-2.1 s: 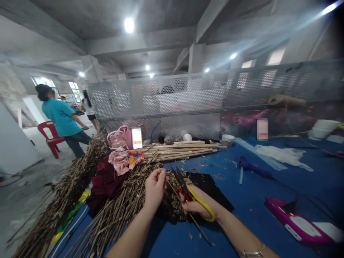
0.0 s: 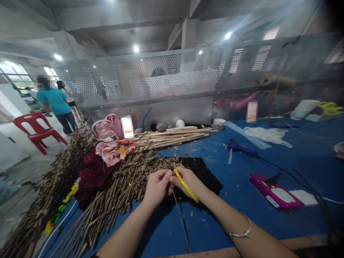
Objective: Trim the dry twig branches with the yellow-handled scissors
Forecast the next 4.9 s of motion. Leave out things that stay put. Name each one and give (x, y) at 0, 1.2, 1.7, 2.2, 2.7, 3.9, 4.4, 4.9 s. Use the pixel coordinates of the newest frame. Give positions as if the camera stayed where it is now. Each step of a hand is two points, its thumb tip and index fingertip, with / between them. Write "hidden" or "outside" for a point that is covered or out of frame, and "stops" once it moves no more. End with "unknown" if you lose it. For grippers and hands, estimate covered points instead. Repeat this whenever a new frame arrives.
right hand: (168, 180)/(174, 180) (171, 188)/(172, 178) (169, 185)/(176, 177) (169, 186)/(175, 175) (169, 180)/(177, 176) (169, 183)/(176, 176) stops

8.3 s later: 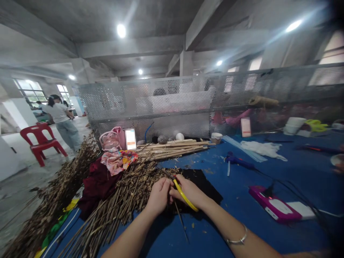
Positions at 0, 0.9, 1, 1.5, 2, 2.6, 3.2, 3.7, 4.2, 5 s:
left hand: (171, 179)/(173, 186) (171, 179)/(172, 184) (172, 180)/(173, 186) (173, 179)/(175, 188) (172, 180)/(174, 189) (172, 179)/(174, 183) (172, 179)/(172, 179) (173, 179)/(171, 182) (173, 180)/(176, 185) (171, 179)/(174, 182)

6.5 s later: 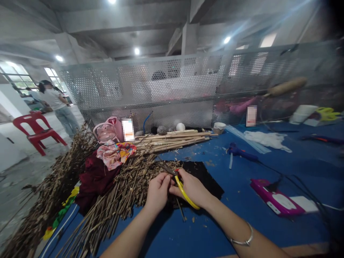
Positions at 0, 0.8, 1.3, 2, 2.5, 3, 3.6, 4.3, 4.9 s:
left hand: (170, 176)/(174, 179) (169, 175)/(172, 182) (166, 172)/(169, 177) (171, 175)/(170, 176) (172, 176)/(172, 175) (170, 175)/(170, 174) (170, 175)/(172, 179) (168, 174)/(170, 179) (170, 174)/(170, 173)

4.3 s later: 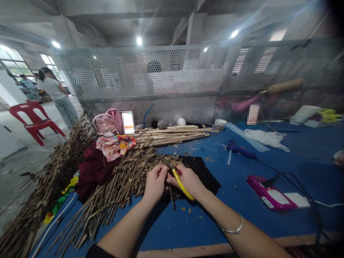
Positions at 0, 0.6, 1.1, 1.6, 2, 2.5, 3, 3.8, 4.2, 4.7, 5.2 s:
thin dry twig: (170, 186) (168, 183) (172, 185) (173, 185) (170, 182) (170, 183) (170, 183) (169, 182) (168, 182) (167, 173) (171, 175)
left hand: (168, 167)/(169, 172) (169, 167)/(169, 166) (172, 169)/(170, 172) (171, 169)/(168, 170) (169, 167)/(168, 167) (169, 168)/(171, 170) (168, 167)/(167, 166) (168, 168)/(165, 169) (167, 166)/(165, 167) (164, 164)/(163, 165) (172, 170)/(171, 167)
right hand: (168, 180)/(175, 176) (171, 177)/(176, 166) (168, 181)/(174, 169) (169, 181)/(176, 174) (169, 180)/(175, 170) (169, 181)/(174, 172) (168, 178)/(176, 175) (168, 180)/(176, 176) (168, 178)/(177, 177) (170, 180)/(175, 175) (171, 181)/(175, 169)

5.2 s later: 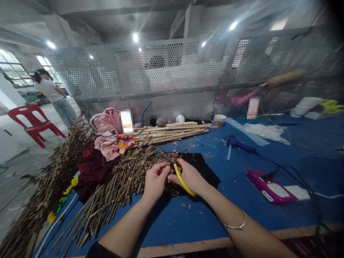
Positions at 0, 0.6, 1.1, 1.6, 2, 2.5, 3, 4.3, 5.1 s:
left hand: (171, 167)/(170, 165) (173, 170)/(177, 169) (172, 169)/(175, 168) (171, 170)/(174, 173) (170, 169)/(175, 169) (167, 167)/(172, 167) stops

